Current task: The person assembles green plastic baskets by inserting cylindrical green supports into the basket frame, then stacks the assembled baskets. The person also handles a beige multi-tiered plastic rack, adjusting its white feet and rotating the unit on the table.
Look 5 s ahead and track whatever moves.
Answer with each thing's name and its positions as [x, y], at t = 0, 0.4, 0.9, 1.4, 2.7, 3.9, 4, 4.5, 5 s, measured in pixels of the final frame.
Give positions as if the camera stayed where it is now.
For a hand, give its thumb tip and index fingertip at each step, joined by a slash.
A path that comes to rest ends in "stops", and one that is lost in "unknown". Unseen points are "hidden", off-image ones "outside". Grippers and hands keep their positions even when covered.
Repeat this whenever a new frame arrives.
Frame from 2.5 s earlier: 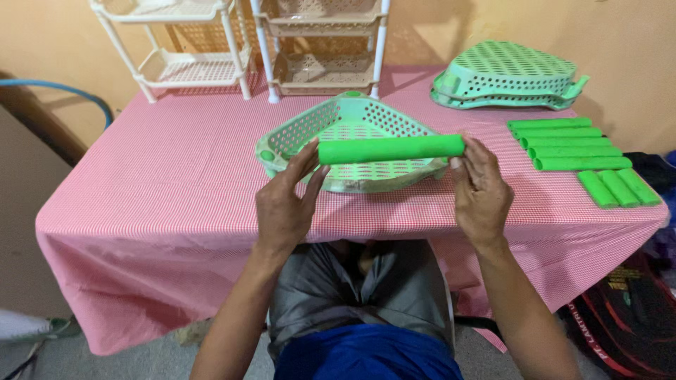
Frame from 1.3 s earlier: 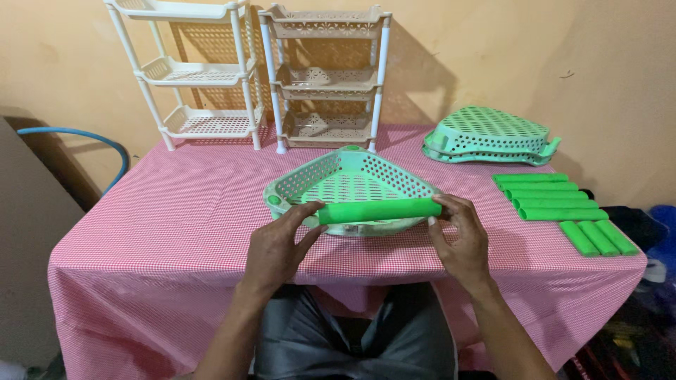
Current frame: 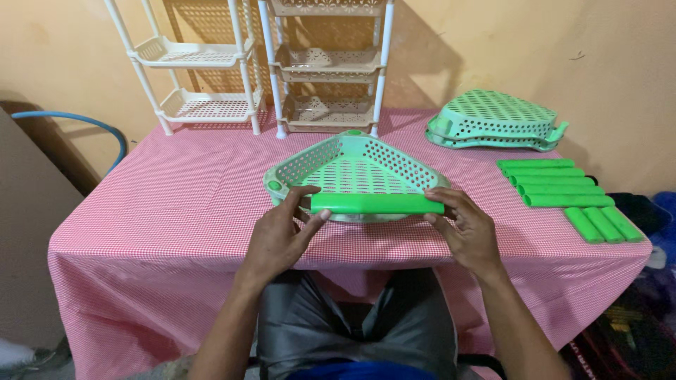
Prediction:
long green plastic tube: [377, 204] [378, 203] [375, 200] [379, 199] [378, 202] [372, 200] [373, 200] [378, 216] [371, 227]
left hand: [327, 214]/[313, 189] [329, 218]/[313, 192] [326, 212]/[310, 192] [324, 213]/[316, 180] [320, 207]/[318, 188] [325, 209]/[312, 181] [323, 207]/[313, 182] [356, 217]/[348, 192] [369, 254]/[377, 215]
right hand: [427, 217]/[428, 194] [430, 216]/[431, 193] [438, 212]/[434, 190] [445, 206]/[444, 187] [436, 212]/[440, 191] [429, 216]/[441, 193] [431, 215]/[441, 197] [409, 241]/[420, 219] [391, 253]/[385, 228]

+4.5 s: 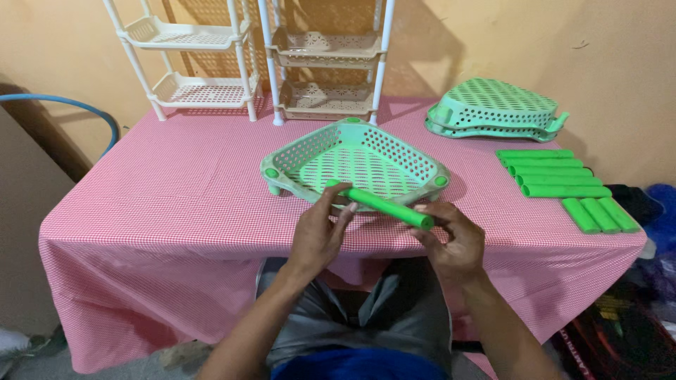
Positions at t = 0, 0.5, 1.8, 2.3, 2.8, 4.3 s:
long green plastic tube: [380, 205] [373, 215] [384, 183] [382, 180] [385, 179] [380, 174]
left hand: [358, 205]/[350, 180] [370, 243]/[379, 203] [333, 196]/[321, 174] [321, 189]/[317, 166] [320, 189]/[319, 170] [324, 190]/[311, 157]
right hand: [411, 231]/[422, 208] [392, 242]/[387, 216] [442, 192]/[446, 174] [446, 193]/[453, 174] [453, 186]/[453, 168] [440, 192]/[450, 167]

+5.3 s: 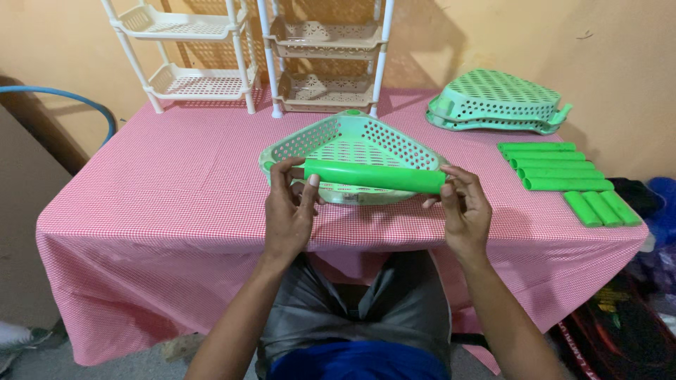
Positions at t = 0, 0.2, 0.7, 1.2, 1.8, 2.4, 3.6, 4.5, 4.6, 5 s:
long green plastic tube: [375, 175] [372, 173] [380, 176] [392, 176] [506, 114] [529, 134] [526, 146] [537, 139] stops
left hand: [316, 180]/[302, 161] [312, 177]/[300, 165] [320, 181]/[307, 171] [337, 197]/[322, 183] [466, 132]/[451, 117] [495, 142]/[492, 128] [489, 148]/[492, 147] [436, 120]/[437, 80] [404, 125]/[398, 87] [338, 197]/[321, 146]
right hand: [444, 185]/[443, 167] [431, 191]/[439, 160] [439, 184]/[443, 161] [450, 175]/[455, 156] [557, 116]/[561, 97] [558, 139]/[559, 130] [555, 148]/[555, 145] [468, 118]/[479, 87] [444, 130]/[456, 96] [396, 199]/[417, 157]

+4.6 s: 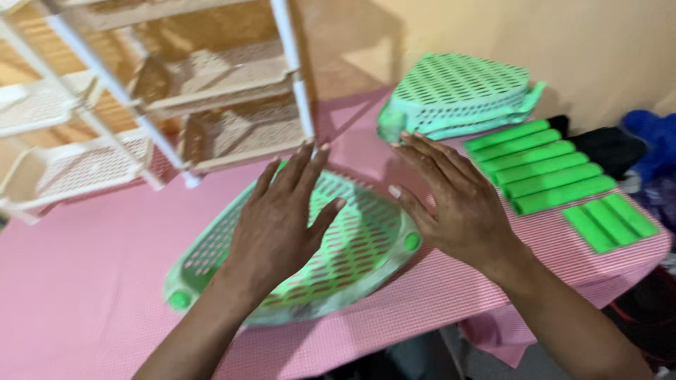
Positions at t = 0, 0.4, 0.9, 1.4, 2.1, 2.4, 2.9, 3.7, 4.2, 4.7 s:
mint green triangular basket: [301, 248] [301, 248] [300, 247] [325, 262] [311, 279] [315, 274] [319, 262] [282, 280] [298, 284] [313, 285]
left hand: [340, 202]/[319, 149] [278, 311]/[237, 248] [276, 329]/[252, 289] [278, 336]/[233, 309] [165, 327]/[101, 323] [197, 323]/[129, 309] [230, 315]/[138, 301] [279, 334]/[244, 337] outside [275, 308]/[165, 318]
right hand: [396, 195]/[401, 148] [356, 288]/[371, 225] [372, 296]/[377, 256] [448, 250]/[446, 232] [461, 257]/[486, 207] [462, 251]/[492, 204] [462, 241]/[495, 201] [352, 352]/[359, 294] [368, 326]/[383, 305] [406, 318]/[459, 275]

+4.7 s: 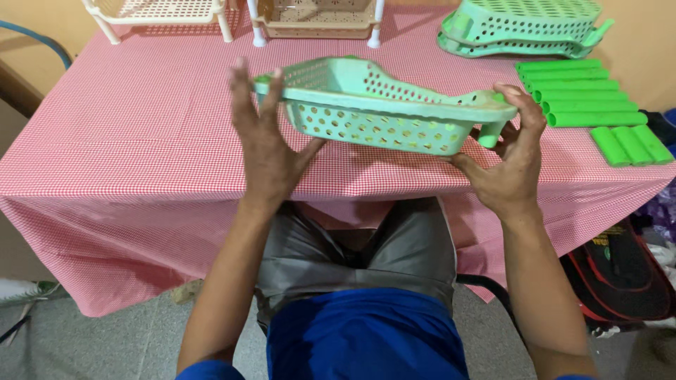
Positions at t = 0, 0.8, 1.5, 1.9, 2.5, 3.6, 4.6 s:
mint green triangular basket: [375, 109] [384, 96] [386, 100] [389, 107] [366, 121] [373, 105] [368, 101]
left hand: [333, 133]/[275, 76] [327, 132]/[281, 73] [341, 140]/[303, 79] [348, 147]/[327, 92] [390, 179]/[410, 161] [324, 136]/[274, 78] [329, 132]/[293, 87]
right hand: [441, 156]/[506, 99] [445, 137]/[508, 87] [425, 145]/[482, 94] [406, 155]/[449, 108] [393, 171]/[420, 133] [419, 161]/[471, 109] [407, 163]/[441, 107]

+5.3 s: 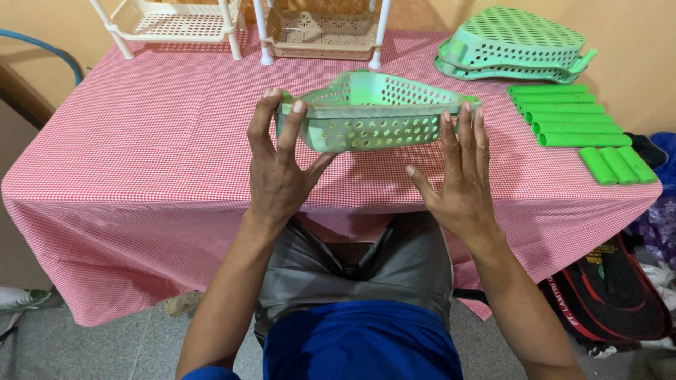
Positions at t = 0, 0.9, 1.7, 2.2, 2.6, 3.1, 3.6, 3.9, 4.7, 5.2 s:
mint green triangular basket: [372, 114] [386, 126] [381, 138] [380, 129] [381, 128] [377, 126] [379, 125] [385, 118] [383, 76] [371, 97]
left hand: [341, 153]/[300, 107] [386, 189]/[365, 150] [357, 174]/[364, 137] [349, 160]/[333, 119] [347, 159]/[327, 116] [345, 156]/[320, 111] [338, 153]/[304, 99] [331, 142]/[228, 95] [332, 125]/[303, 120] [330, 130]/[272, 109]
right hand: [407, 172]/[448, 115] [407, 184]/[443, 139] [419, 180]/[453, 135] [436, 161]/[475, 117] [437, 161]/[478, 118] [437, 160]/[483, 117] [444, 159]/[490, 118] [459, 157]/[528, 106] [413, 163]/[478, 112] [402, 165]/[448, 116]

